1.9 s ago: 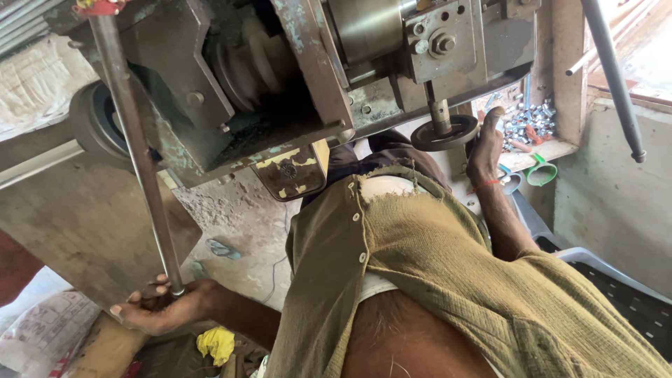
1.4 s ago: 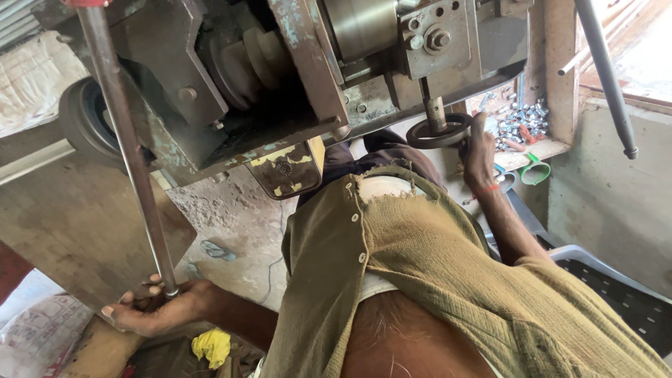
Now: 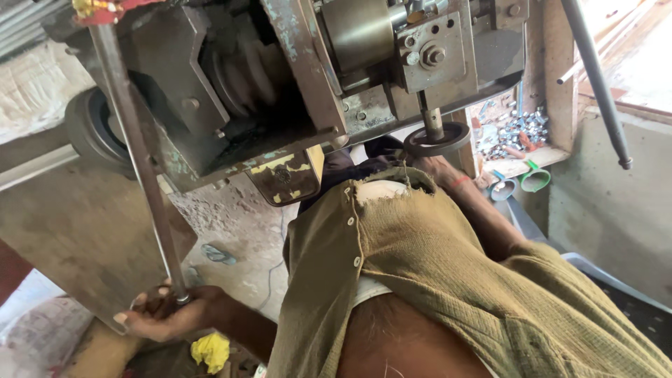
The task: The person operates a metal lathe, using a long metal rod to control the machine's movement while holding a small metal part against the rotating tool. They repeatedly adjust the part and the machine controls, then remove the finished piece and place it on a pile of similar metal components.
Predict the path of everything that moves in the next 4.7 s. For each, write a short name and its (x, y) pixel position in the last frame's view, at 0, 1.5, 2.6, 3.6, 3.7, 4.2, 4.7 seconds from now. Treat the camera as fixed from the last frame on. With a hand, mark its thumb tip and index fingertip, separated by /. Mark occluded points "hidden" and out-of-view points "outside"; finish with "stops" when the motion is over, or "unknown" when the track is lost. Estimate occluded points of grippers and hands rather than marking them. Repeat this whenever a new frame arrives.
left hand: (146, 301)/(113, 322) (111, 322)/(111, 303) (136, 310)/(118, 313) (116, 317)/(121, 301) (113, 320)/(125, 299) (136, 300)/(126, 301) (106, 318)/(118, 301)
right hand: (405, 153)/(401, 153) (492, 115)/(458, 139) (428, 148)/(428, 147) (489, 119)/(455, 144) (491, 117)/(461, 149) (468, 133)/(451, 158) (444, 168)/(434, 179)

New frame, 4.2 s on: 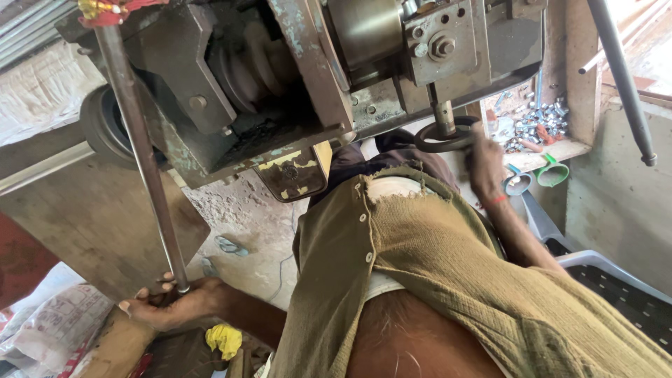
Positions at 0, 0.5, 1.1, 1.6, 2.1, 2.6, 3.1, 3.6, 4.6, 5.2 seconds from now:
long shiny steel lever: (145, 158) (141, 155) (146, 160) (146, 161) (145, 162) (146, 160) (141, 157) (138, 154) (160, 155) (145, 160)
left hand: (149, 292)/(140, 293) (121, 309)/(132, 293) (153, 305)/(133, 301) (129, 315)/(138, 299) (134, 309)/(118, 317) (130, 314)/(137, 295) (138, 302)/(122, 301) (145, 293)/(119, 306) (159, 307)/(156, 301) (140, 311)/(128, 310)
right hand: (480, 126)/(462, 152) (455, 161)/(445, 173) (413, 145)/(412, 147) (451, 151)/(442, 153) (486, 120)/(459, 132) (506, 108)/(478, 114) (500, 109)/(465, 134) (459, 134)/(454, 134) (425, 141)/(431, 133) (463, 132)/(458, 132)

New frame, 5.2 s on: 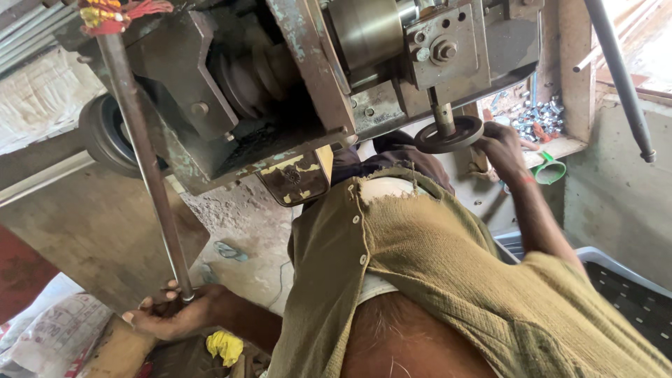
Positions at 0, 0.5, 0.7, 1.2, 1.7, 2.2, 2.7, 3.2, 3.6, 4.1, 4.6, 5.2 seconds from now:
long shiny steel lever: (148, 165) (151, 163) (151, 162) (152, 163) (149, 160) (147, 157) (145, 161) (162, 155) (161, 159) (145, 157) (156, 174) (162, 190)
black handwheel: (449, 134) (449, 135) (450, 134) (451, 136) (451, 135) (448, 132) (444, 136) (444, 132) (446, 134) (444, 135) (433, 132) (421, 116)
left hand: (142, 316)/(130, 314) (139, 318)/(132, 303) (133, 319)/(136, 299) (156, 297)/(129, 307) (130, 317)/(120, 314) (129, 314)/(134, 300) (129, 309)/(134, 295) (176, 295)/(170, 291) (187, 283)/(164, 302) (139, 309)/(127, 299) (156, 281)/(171, 272) (183, 266)/(182, 265)
right hand: (463, 136)/(458, 137) (501, 118)/(464, 126) (507, 115)/(468, 132) (507, 112)/(469, 136) (504, 110)/(462, 125) (456, 146)/(445, 161) (420, 163)/(419, 163) (430, 136)/(433, 132) (427, 144)/(423, 136) (418, 147)/(420, 142) (439, 136)/(433, 137) (407, 133)/(401, 130)

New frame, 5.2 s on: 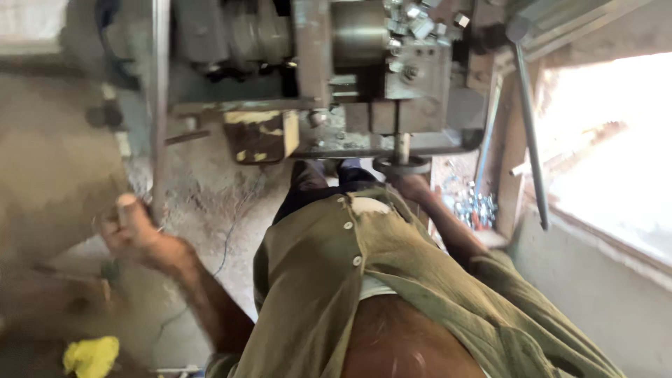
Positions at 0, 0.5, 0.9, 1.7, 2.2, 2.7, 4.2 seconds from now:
long shiny steel lever: (160, 105) (125, 129) (119, 134) (194, 87) (214, 86) (263, 61) (263, 61)
black handwheel: (402, 165) (371, 176) (371, 174) (424, 167) (433, 174) (396, 194) (396, 194)
left hand: (129, 202)/(126, 203) (161, 171)/(46, 220) (161, 174)/(51, 228) (186, 179)/(156, 176) (216, 179)/(213, 180) (232, 159)/(145, 139) (98, 212)/(95, 163)
right hand: (387, 174)/(381, 171) (373, 170)/(372, 167) (420, 165)/(410, 171) (405, 183)/(394, 181) (422, 164)/(401, 168) (423, 141)/(422, 136) (434, 127)/(438, 128)

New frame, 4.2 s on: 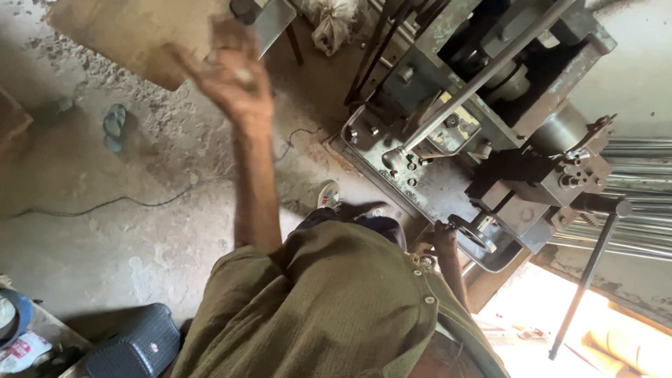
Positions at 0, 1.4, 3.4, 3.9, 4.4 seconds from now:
long shiny steel lever: (481, 80) (362, 56) (423, 94) (418, 87) (421, 103)
dark steel lever with round hub: (586, 278) (552, 231) hidden outside outside
left hand: (176, 57)/(196, 20) (323, 79)/(289, 54) (348, 99)/(322, 121) (353, 94)/(323, 111) (360, 101)/(330, 115)
right hand: (436, 217)/(434, 219) (496, 246)/(526, 246) unknown

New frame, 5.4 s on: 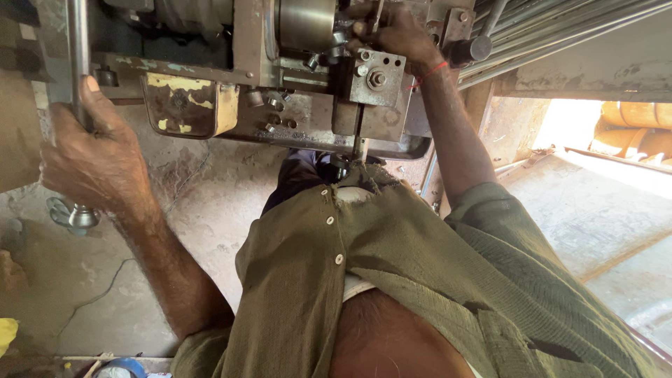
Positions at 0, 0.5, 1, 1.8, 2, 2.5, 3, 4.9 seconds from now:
long shiny steel lever: (80, 65) (85, 68) (63, 62) (24, 57) (23, 59) (29, 99) (30, 101) (34, 63)
left hand: (86, 98)/(94, 124) (88, 100)/(97, 125) (80, 108)/(82, 136) (37, 82)/(52, 118) (37, 84)/(52, 120) (44, 86)/(51, 116) (45, 92)/(57, 117) (281, 118)/(279, 105)
right hand: (357, 27)/(352, 14) (364, 23)/(371, 5) (432, 40)/(433, 30) (391, 25)/(400, 17) (403, 41)/(422, 21) (446, 69)/(418, 72) (398, 35)/(406, 21) unknown

